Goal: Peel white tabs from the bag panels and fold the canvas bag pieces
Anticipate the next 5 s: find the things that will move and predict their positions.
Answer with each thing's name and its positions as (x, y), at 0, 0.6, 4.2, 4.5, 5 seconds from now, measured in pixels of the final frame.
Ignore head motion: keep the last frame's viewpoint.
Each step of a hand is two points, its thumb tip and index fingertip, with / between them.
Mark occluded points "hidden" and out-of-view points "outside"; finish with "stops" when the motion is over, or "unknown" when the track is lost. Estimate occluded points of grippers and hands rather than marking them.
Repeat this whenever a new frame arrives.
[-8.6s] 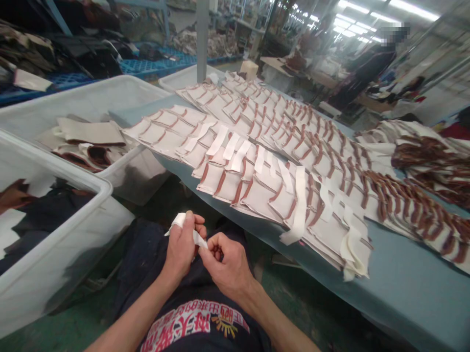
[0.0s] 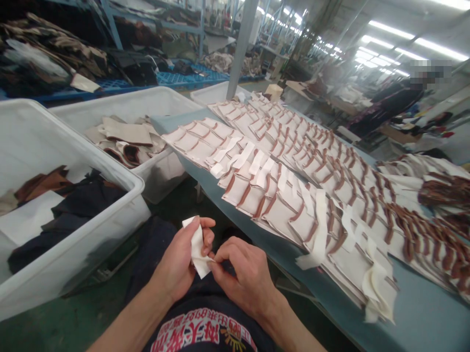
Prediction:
bunch of white fabric strips: (197, 244) (194, 228) hidden hidden hidden
white fabric strip: hidden (208, 245) (251, 143) (247, 164) (237, 184)
right hand: (215, 255)/(216, 268) (212, 249)/(219, 260) (262, 131)/(261, 138) (251, 155)/(252, 160) (236, 207)/(241, 200)

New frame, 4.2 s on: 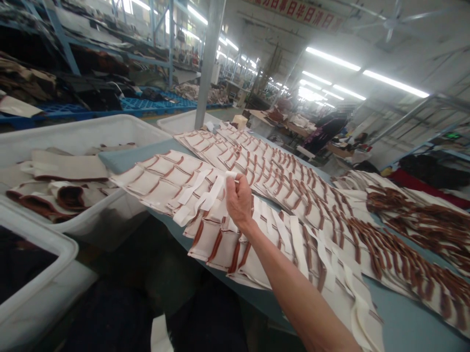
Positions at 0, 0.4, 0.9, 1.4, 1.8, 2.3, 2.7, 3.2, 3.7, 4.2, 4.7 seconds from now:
white fabric strip: (219, 188) (216, 213) (207, 238) (208, 245) stops
right hand: (229, 177)/(229, 182) (219, 204)/(221, 208) (206, 270)/(212, 260) (231, 267)/(229, 264) outside outside outside outside outside outside outside

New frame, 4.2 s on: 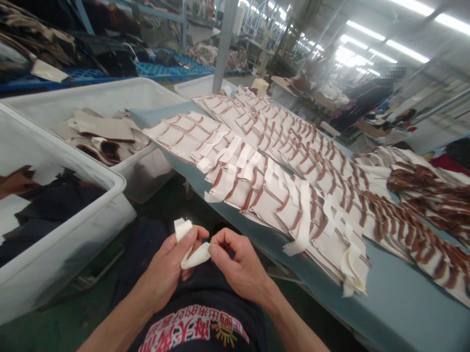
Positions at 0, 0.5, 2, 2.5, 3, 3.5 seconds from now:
bunch of white fabric strips: (187, 242) (195, 242) (186, 242) (190, 252) (194, 255) (191, 262)
left hand: (203, 227)/(206, 237) (210, 241)/(208, 254) (202, 238)/(199, 247) (200, 233)/(194, 240) (207, 236)/(200, 241) (205, 239)/(199, 243)
right hand: (209, 247)/(214, 258) (213, 243)/(217, 252) (210, 247)/(203, 257) (205, 278)/(198, 288) (199, 254)/(207, 248) (199, 251)/(205, 257)

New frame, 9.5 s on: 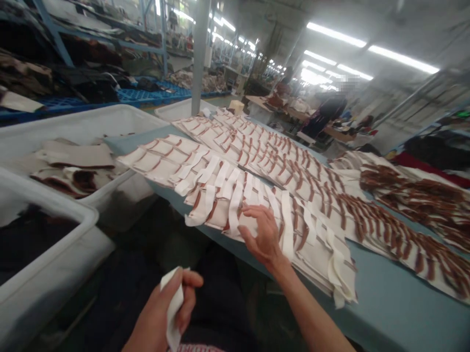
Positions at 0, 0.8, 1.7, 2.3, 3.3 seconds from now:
bunch of white fabric strips: hidden (174, 298) (171, 295) (170, 283) (184, 316)
white fabric strip: hidden hidden hidden (187, 285) (208, 279)
right hand: (238, 228)/(240, 220) (184, 321)/(184, 321) (190, 301)/(189, 311) (192, 282)/(196, 290) (219, 255)/(221, 264)

